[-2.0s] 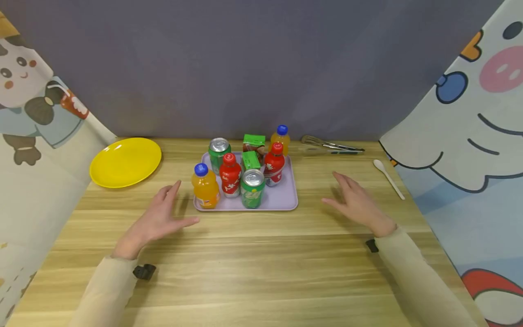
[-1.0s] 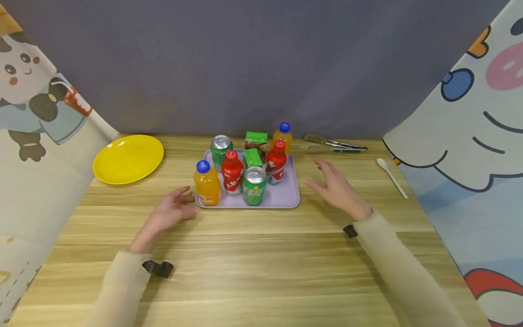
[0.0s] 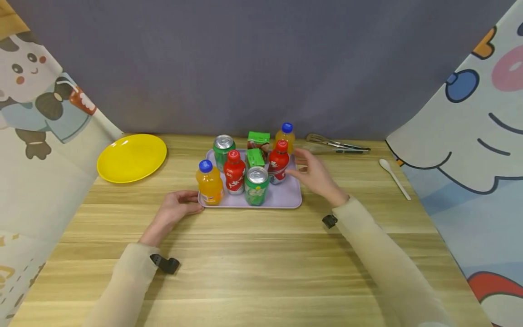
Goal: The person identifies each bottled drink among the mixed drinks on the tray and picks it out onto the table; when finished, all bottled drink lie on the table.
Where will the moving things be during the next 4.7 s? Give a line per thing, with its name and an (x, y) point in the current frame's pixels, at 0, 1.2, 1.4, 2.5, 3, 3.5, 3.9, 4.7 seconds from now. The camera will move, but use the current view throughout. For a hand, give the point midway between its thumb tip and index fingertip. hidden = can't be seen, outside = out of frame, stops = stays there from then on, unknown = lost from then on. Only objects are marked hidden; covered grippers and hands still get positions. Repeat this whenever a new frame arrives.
red drink bottle with red cap: (279, 162) (279, 162) (279, 162) (295, 160) (313, 159) (320, 155) (318, 156) (316, 152)
right hand: (292, 160) (281, 159) (281, 159) (298, 157) (317, 155) (325, 152) (323, 151) (321, 147)

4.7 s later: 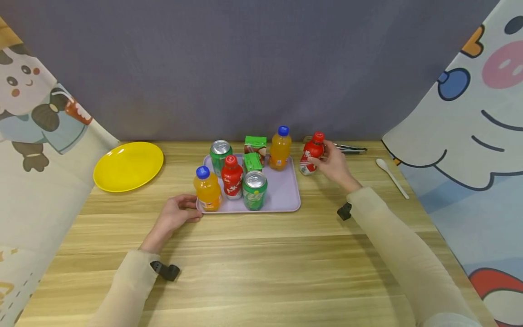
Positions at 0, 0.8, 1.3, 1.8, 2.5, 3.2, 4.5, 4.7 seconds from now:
right hand: (317, 149) (319, 149) (323, 148) (320, 157) (297, 152) (290, 148) (283, 150) (283, 151)

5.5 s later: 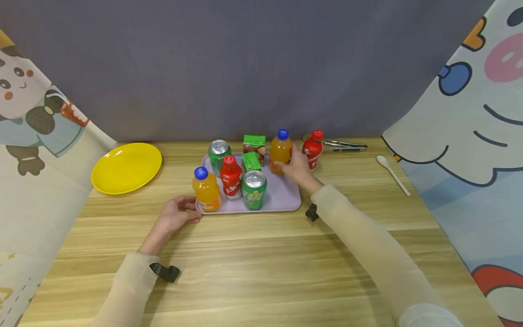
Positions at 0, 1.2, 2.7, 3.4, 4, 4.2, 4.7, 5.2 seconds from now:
orange juice bottle with blue cap: (280, 153) (296, 163) (339, 159) (339, 154) stops
right hand: (282, 154) (297, 165) (340, 161) (340, 155) (338, 155) (338, 155) (338, 165) (330, 166)

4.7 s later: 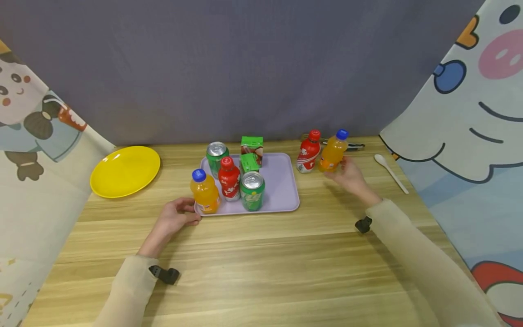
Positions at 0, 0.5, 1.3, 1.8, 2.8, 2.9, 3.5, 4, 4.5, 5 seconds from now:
orange juice bottle with blue cap: (204, 192) (204, 192) (204, 192) (204, 192) (204, 192) (204, 192) (203, 191) (202, 193) (204, 194) (217, 198)
right hand: (335, 165) (328, 165) (276, 165) (243, 181) (205, 187) (203, 187) (199, 182) (198, 186) (201, 187) (212, 192)

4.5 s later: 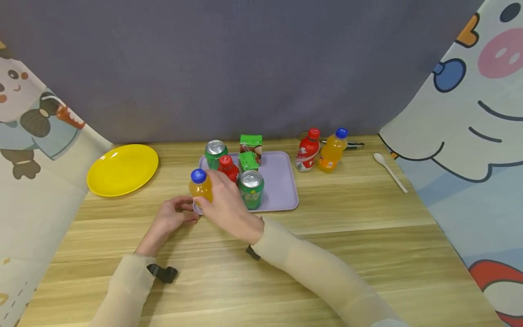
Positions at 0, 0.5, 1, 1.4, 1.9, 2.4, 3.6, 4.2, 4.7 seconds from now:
orange juice bottle with blue cap: (203, 193) (215, 197) (229, 204) (250, 212) (288, 205) (311, 184) (312, 172) (312, 170) (314, 167)
right hand: (199, 185) (210, 191) (226, 197) (249, 204) (292, 197) (317, 176) (318, 162) stops

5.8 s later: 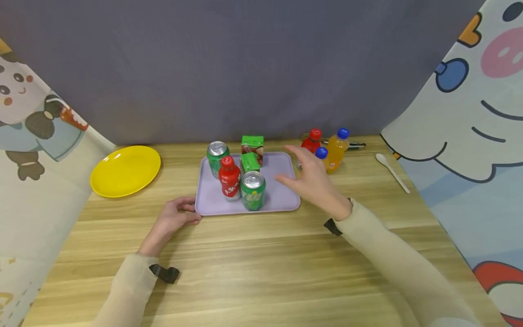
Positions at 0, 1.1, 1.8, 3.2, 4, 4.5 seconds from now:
red drink bottle with red cap: (230, 179) (230, 179) (230, 179) (226, 178) (230, 176) (257, 177)
right hand: (281, 162) (235, 169) (226, 171) (224, 171) (230, 168) (257, 170)

